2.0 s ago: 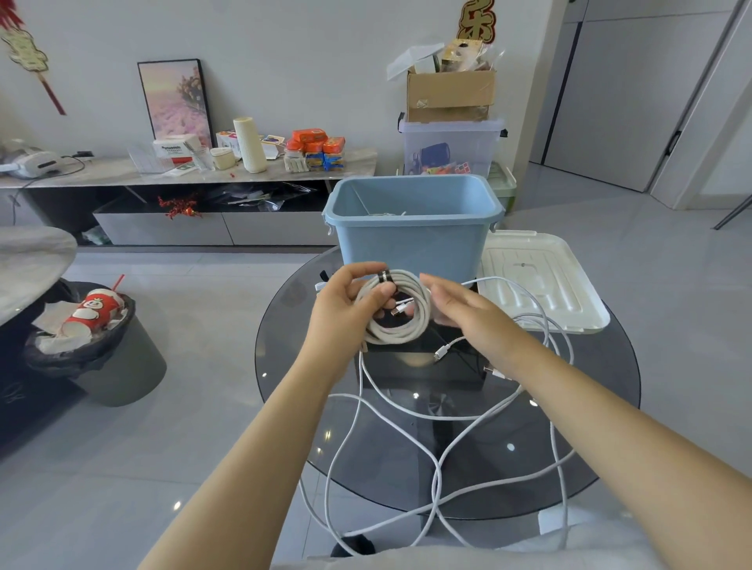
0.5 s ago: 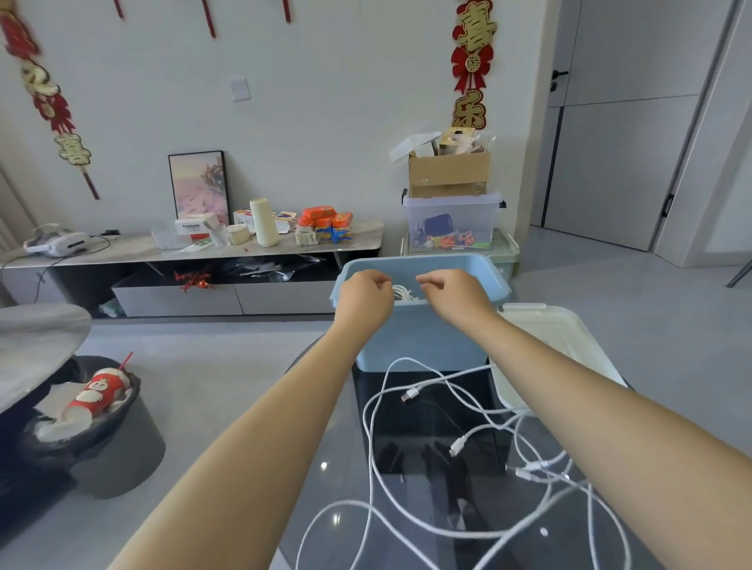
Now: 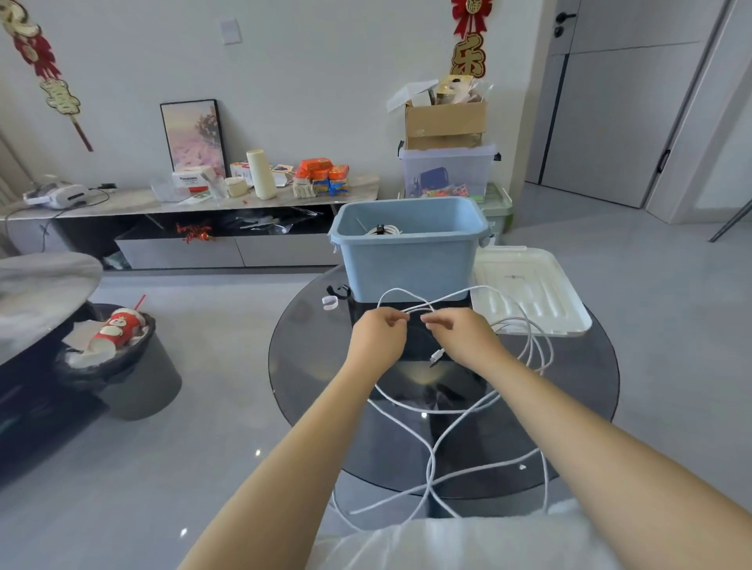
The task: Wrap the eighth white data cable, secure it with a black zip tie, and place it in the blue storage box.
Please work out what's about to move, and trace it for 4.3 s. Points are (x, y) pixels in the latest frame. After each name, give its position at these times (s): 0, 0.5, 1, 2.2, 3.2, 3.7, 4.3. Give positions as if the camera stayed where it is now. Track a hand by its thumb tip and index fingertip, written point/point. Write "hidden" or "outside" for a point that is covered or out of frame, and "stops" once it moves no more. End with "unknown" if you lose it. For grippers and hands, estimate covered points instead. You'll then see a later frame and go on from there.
white USB data cable: (464, 376) (433, 341) (419, 302) (395, 310) (377, 294) (385, 314) (366, 319)
left hand: (397, 321)/(410, 317) (417, 333)/(423, 331) (390, 317)/(401, 320) (396, 315)/(414, 325) (369, 296)/(365, 267) (383, 299)/(390, 310) (334, 282)/(352, 277)
right hand: (434, 322)/(418, 318) (438, 340)/(434, 342) (440, 296)/(439, 304) (423, 287)/(431, 305) (404, 337)/(407, 341) (418, 284)/(413, 277) (386, 360)/(401, 369)

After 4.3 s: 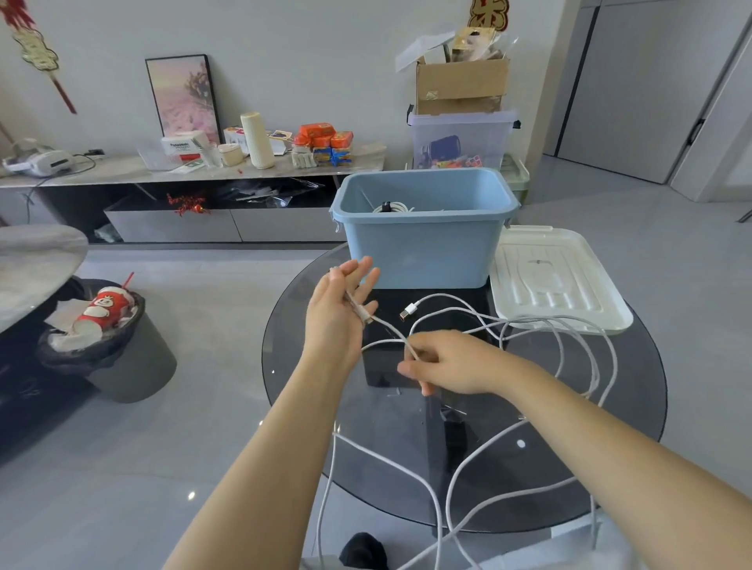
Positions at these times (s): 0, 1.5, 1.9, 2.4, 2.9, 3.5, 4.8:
white USB data cable: (376, 320) (417, 327) (377, 310) (396, 324) (374, 313) (416, 335) (409, 333)
left hand: (338, 269)/(359, 264) (417, 313)/(436, 337) (373, 280)/(392, 283) (388, 297)/(393, 307) (370, 284)/(387, 284) (415, 298)/(408, 324) (429, 315)/(417, 342)
right hand: (398, 364)/(415, 374) (421, 290)/(447, 304) (444, 304)/(469, 342) (456, 288)/(457, 296) (389, 348)/(402, 356) (433, 299)/(453, 318) (449, 314)/(446, 313)

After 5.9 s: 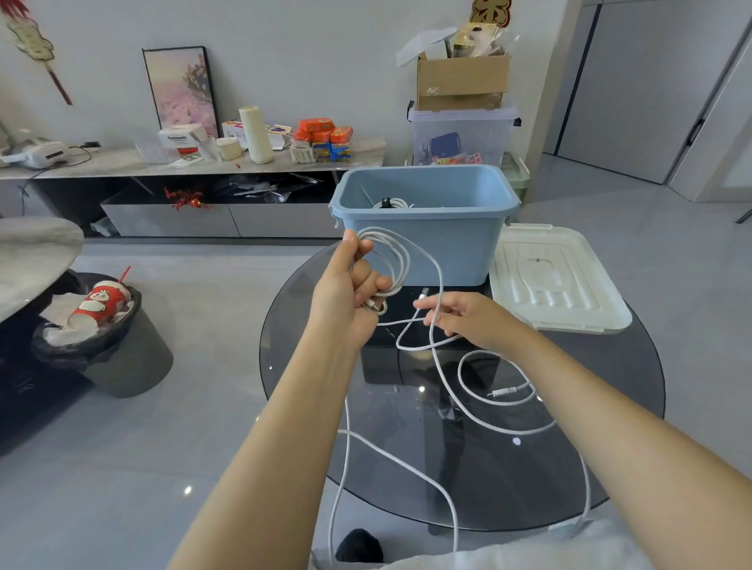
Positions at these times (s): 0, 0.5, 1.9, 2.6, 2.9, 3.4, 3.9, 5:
white USB data cable: (385, 263) (365, 266) (373, 291) (404, 312) (410, 318) (395, 279) (403, 284) (411, 310)
left hand: (352, 231)/(372, 248) (330, 238)/(351, 250) (357, 256)/(374, 258) (428, 304)/(429, 328) (408, 284)/(410, 303) (393, 253)/(415, 257) (434, 289)/(418, 289) (442, 321)/(403, 323)
right hand: (426, 316)/(412, 311) (443, 312)/(441, 327) (443, 328)/(435, 333) (434, 300)/(460, 303) (434, 302)/(443, 309) (438, 332)/(439, 339) (449, 324)/(431, 321) (445, 309)/(443, 312)

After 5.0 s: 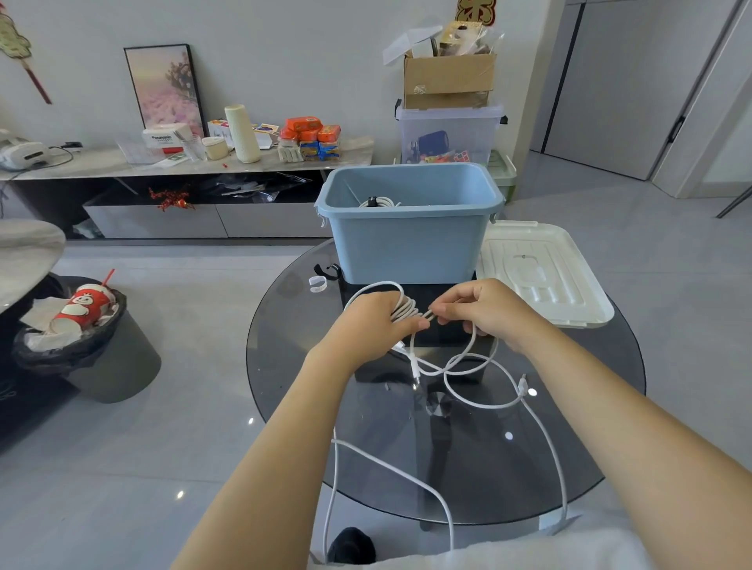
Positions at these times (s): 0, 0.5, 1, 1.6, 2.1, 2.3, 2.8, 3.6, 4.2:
white USB data cable: (397, 308) (368, 307) (379, 311) (387, 319) (333, 264) (338, 275) (334, 288) (338, 298) (395, 324)
left hand: (428, 319)/(389, 321) (384, 298)/(365, 320) (392, 294)/(377, 318) (395, 296)/(390, 319) (308, 246)/(317, 251) (324, 259)/(339, 248) (323, 279)/(320, 279) (318, 278)/(334, 271) (404, 292)/(413, 325)
right hand: (430, 306)/(428, 309) (464, 292)/(462, 304) (430, 285)/(417, 280) (429, 277)/(435, 289) (430, 319)/(430, 333) (401, 334)/(408, 354) (431, 281)/(440, 296) (444, 310)/(432, 312) (403, 301)/(423, 301)

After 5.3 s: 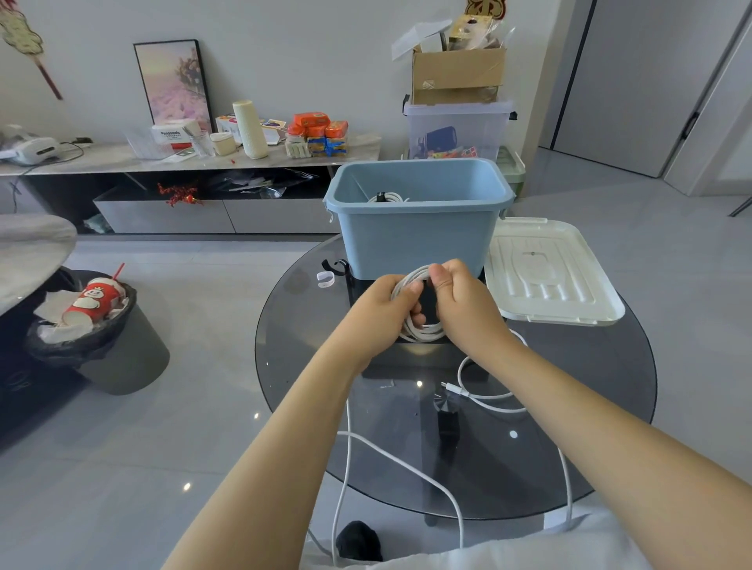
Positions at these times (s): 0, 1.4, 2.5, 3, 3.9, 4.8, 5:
white USB data cable: (418, 307) (317, 302) (360, 304) (401, 362) (417, 381) (429, 374) (429, 368)
black cable tie: (335, 267) (331, 267) (386, 276) (428, 319) (428, 361) (439, 341) (435, 338)
left hand: (418, 280)/(428, 296) (301, 275)/(294, 293) (344, 272)/(340, 290) (398, 323)/(384, 349) (414, 336)/(414, 362) (428, 345)/(419, 355) (422, 336)/(422, 344)
right hand: (432, 262)/(432, 281) (348, 270)/(339, 259) (399, 272)/(401, 281) (438, 301)/(431, 310) (422, 351)/(430, 346) (433, 320)/(426, 325) (431, 324)/(433, 340)

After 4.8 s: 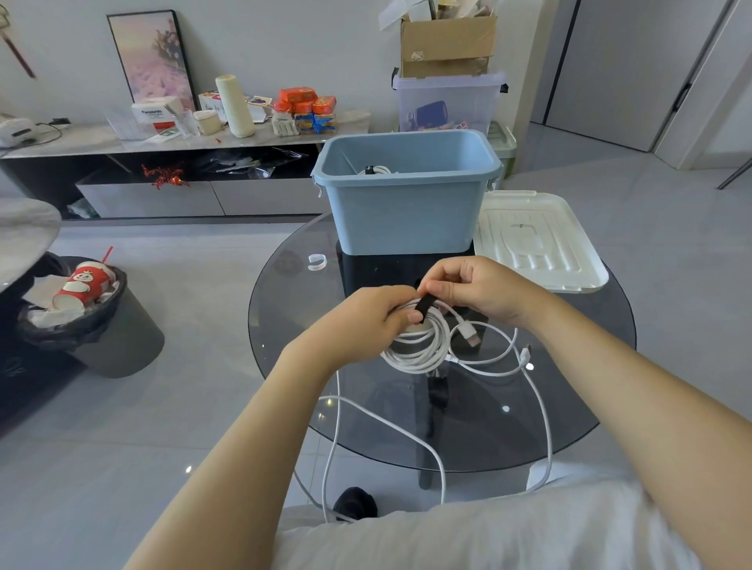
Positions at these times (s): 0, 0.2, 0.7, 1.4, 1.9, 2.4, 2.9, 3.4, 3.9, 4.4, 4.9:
white USB data cable: (418, 338) (418, 333) (424, 316) (420, 315) (410, 311) (395, 312) (408, 318) (427, 329) (427, 316) (429, 301) (412, 297)
black cable tie: (425, 303) (421, 300) (425, 284) (416, 281) (404, 281) (394, 288) (403, 284) (428, 287) (429, 280) (432, 273) (413, 270)
left hand: (417, 311)/(408, 321) (411, 303)/(411, 310) (412, 285)/(425, 270) (405, 283)/(412, 274) (396, 277)/(401, 283) (383, 278)/(380, 300) (404, 279)/(415, 298) (417, 288)/(411, 316) (420, 285)/(413, 290) (418, 274)/(426, 255) (400, 275)/(408, 253)
right hand: (422, 287)/(415, 292) (419, 290)/(422, 307) (425, 267)/(415, 276) (430, 243)/(410, 237) (413, 278)/(411, 265) (400, 315)/(398, 304) (405, 271)/(402, 276) (421, 253)/(424, 258) (418, 251)/(423, 257) (425, 253)/(422, 249) (415, 267)/(403, 258)

